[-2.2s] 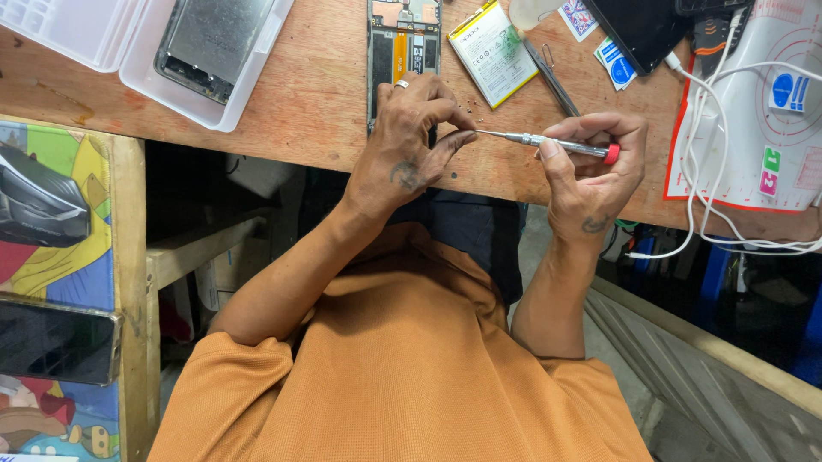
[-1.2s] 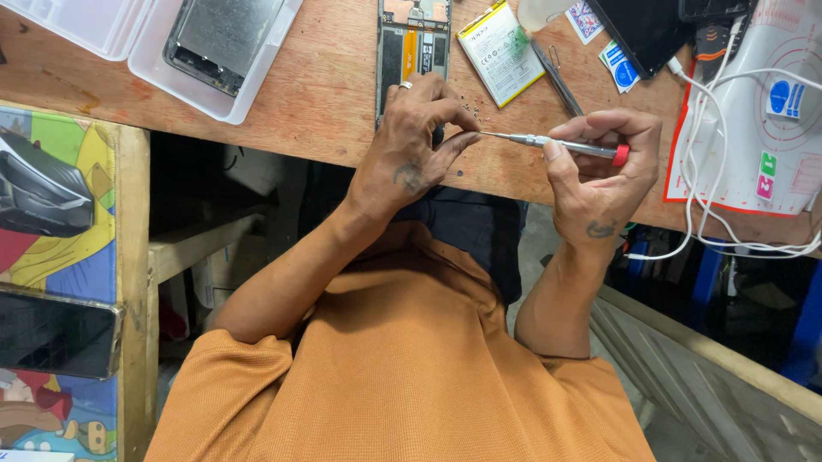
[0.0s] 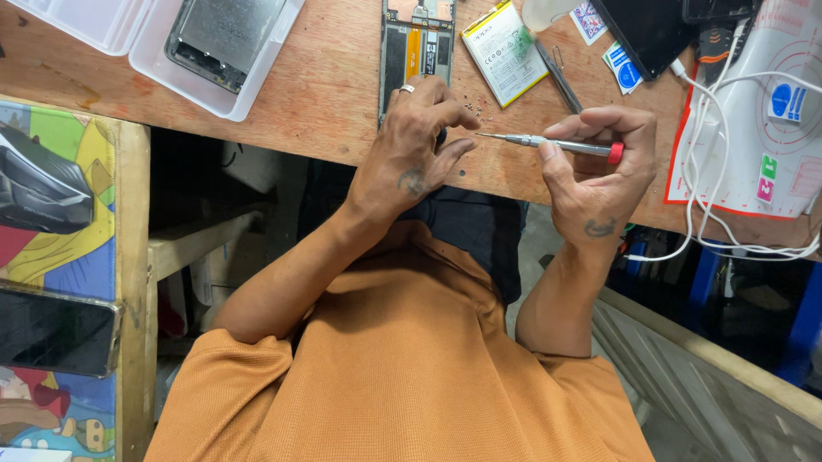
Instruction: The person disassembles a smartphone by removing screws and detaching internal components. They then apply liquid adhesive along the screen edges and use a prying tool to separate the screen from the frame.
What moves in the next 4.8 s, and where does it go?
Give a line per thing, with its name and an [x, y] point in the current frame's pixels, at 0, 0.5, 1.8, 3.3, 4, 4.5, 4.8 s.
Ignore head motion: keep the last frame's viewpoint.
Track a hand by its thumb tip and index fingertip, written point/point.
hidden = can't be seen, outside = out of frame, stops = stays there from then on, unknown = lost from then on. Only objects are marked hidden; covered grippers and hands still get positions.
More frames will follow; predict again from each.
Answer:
silver screwdriver with red cap: [555, 144] [523, 145] [454, 147] [455, 135] [552, 132] [530, 126] [524, 123]
opened smartphone with orange ribbon cable: [417, 56] [413, 67] [401, 72] [403, 72] [412, 61] stops
left hand: [475, 144]/[474, 124] [401, 147]/[411, 99] [404, 154]/[407, 116] [403, 152]/[404, 117] [425, 142]/[429, 115] [422, 139]/[425, 116] [419, 136]/[422, 117]
right hand: [546, 140]/[590, 124] [515, 142]/[554, 121] [440, 146]/[447, 112] [435, 133]/[467, 100] [532, 124]/[576, 105] [508, 119]/[548, 97] [504, 116]/[542, 96]

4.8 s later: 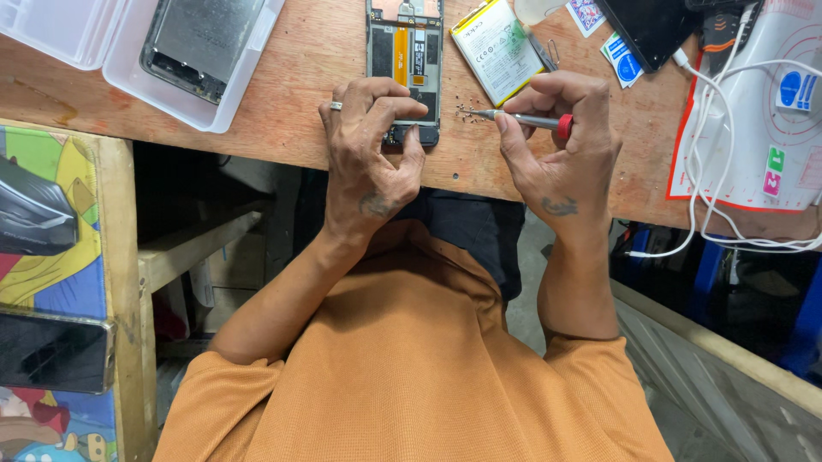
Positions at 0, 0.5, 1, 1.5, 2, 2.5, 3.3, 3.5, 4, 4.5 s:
silver screwdriver with red cap: [524, 119] [530, 112] [521, 102] [525, 100] [532, 124] [518, 138] [556, 123] [548, 117] [548, 119] [526, 142]
left hand: [414, 133]/[416, 114] [411, 132]/[414, 115] [408, 131]/[413, 114] [406, 132]/[411, 113] [435, 136]/[422, 116] [441, 143]/[431, 130] [445, 141]/[438, 129] [452, 140]/[444, 130] [464, 140]/[450, 117] [433, 159]/[409, 107]
right hand: [502, 112]/[543, 91] [511, 105]/[551, 85] [503, 98]/[542, 73] [506, 94]/[544, 70] [511, 119]/[557, 90] [501, 140]/[550, 111] [536, 118]/[584, 93] [530, 112]/[572, 90] [531, 115]/[576, 91] [511, 141]/[560, 115]

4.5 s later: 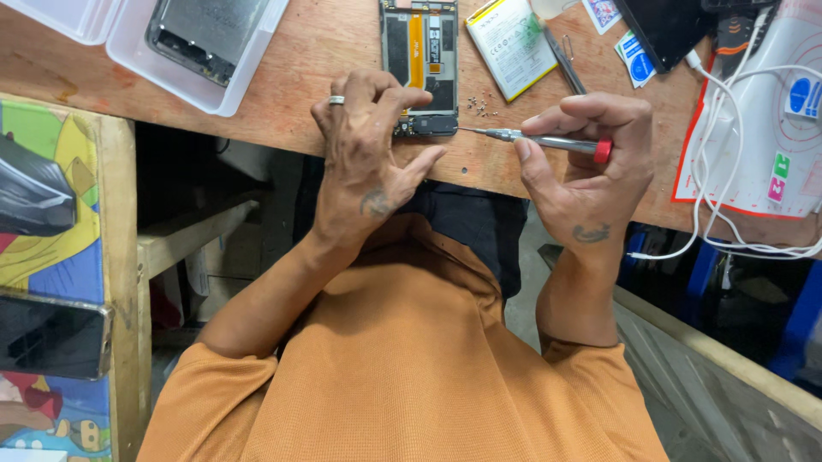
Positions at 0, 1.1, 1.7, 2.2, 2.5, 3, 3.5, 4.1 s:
silver screwdriver with red cap: [539, 140] [468, 146] [447, 143] hidden hidden hidden [464, 129] [542, 127]
opened smartphone with orange ribbon cable: [420, 51] [377, 58] [369, 61] [364, 66] [364, 66] [371, 66] [384, 65] [413, 54]
left hand: [443, 153]/[423, 100] [406, 147]/[400, 115] [403, 145]/[399, 117] [402, 144]/[398, 115] [402, 142]/[398, 114] [403, 140]/[398, 114] [405, 139]/[399, 113] [416, 146]/[408, 116]
right hand: [524, 138]/[575, 114] [456, 143]/[482, 112] [430, 140]/[445, 97] [413, 125]/[413, 94] [403, 127]/[411, 95] [419, 118]/[411, 83] [450, 110]/[460, 109] [549, 136]/[562, 133]

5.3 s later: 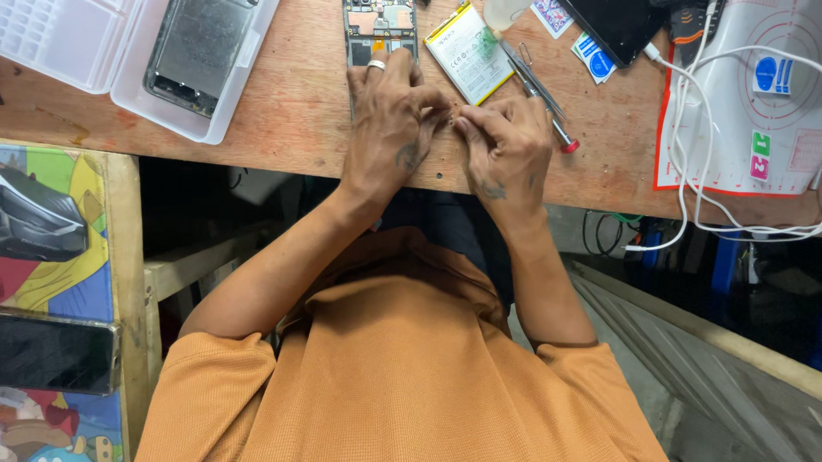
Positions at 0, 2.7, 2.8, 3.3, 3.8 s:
left hand: [453, 112]/[447, 104] [412, 84]/[411, 70] [427, 98]/[424, 84] [458, 130]/[454, 126] [432, 101]/[436, 97]
right hand: [461, 123]/[466, 109] outside outside [469, 133]/[470, 107] [455, 129]/[465, 125]

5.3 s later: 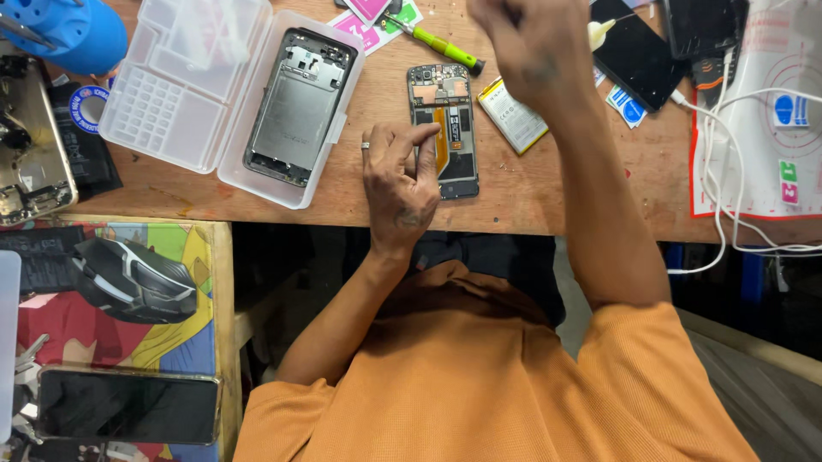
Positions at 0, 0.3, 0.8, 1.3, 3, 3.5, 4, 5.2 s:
opened smartphone with orange ribbon cable: [443, 131] [443, 131] [443, 131] [443, 131] [443, 131] [443, 131] [443, 131] [443, 157]
left hand: [434, 141]/[437, 129] [448, 153]/[447, 138] [443, 149]/[446, 140] [463, 158]/[461, 150] unknown
right hand: [489, 46]/[495, 48] [515, 164]/[515, 152] [509, 170]/[499, 164] [517, 156]/[525, 158] unknown

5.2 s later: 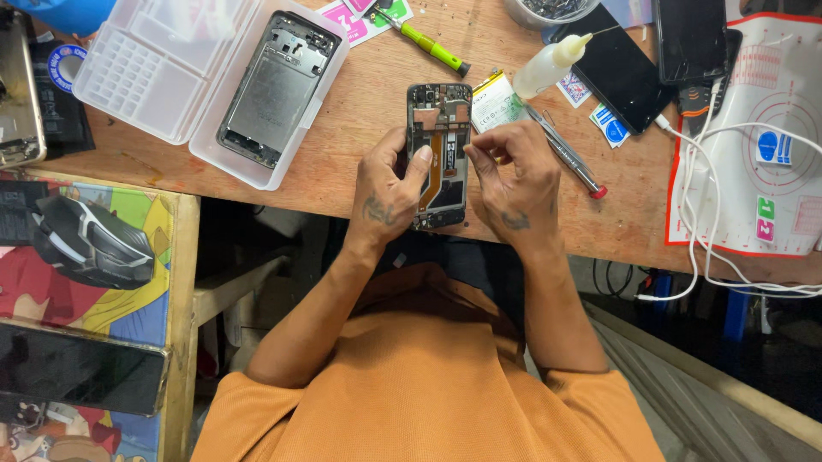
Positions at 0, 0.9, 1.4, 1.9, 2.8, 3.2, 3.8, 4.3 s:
opened smartphone with orange ribbon cable: [438, 154] [447, 156] [445, 157] [438, 147] [425, 132] [431, 132] [438, 135] [439, 134]
left hand: [428, 148]/[435, 128] [438, 152]/[447, 142] [437, 151]/[446, 144] [427, 139]/[432, 130] [423, 137]/[420, 114] [407, 136]/[433, 119] [429, 141]/[419, 86] [435, 142]/[417, 85]
right hand: [467, 150]/[481, 145] [463, 142]/[472, 133] [462, 142]/[477, 136] [463, 147]/[474, 131] [411, 216]/[445, 149] [417, 208]/[446, 148] [432, 216]/[445, 158] [439, 216]/[448, 159]

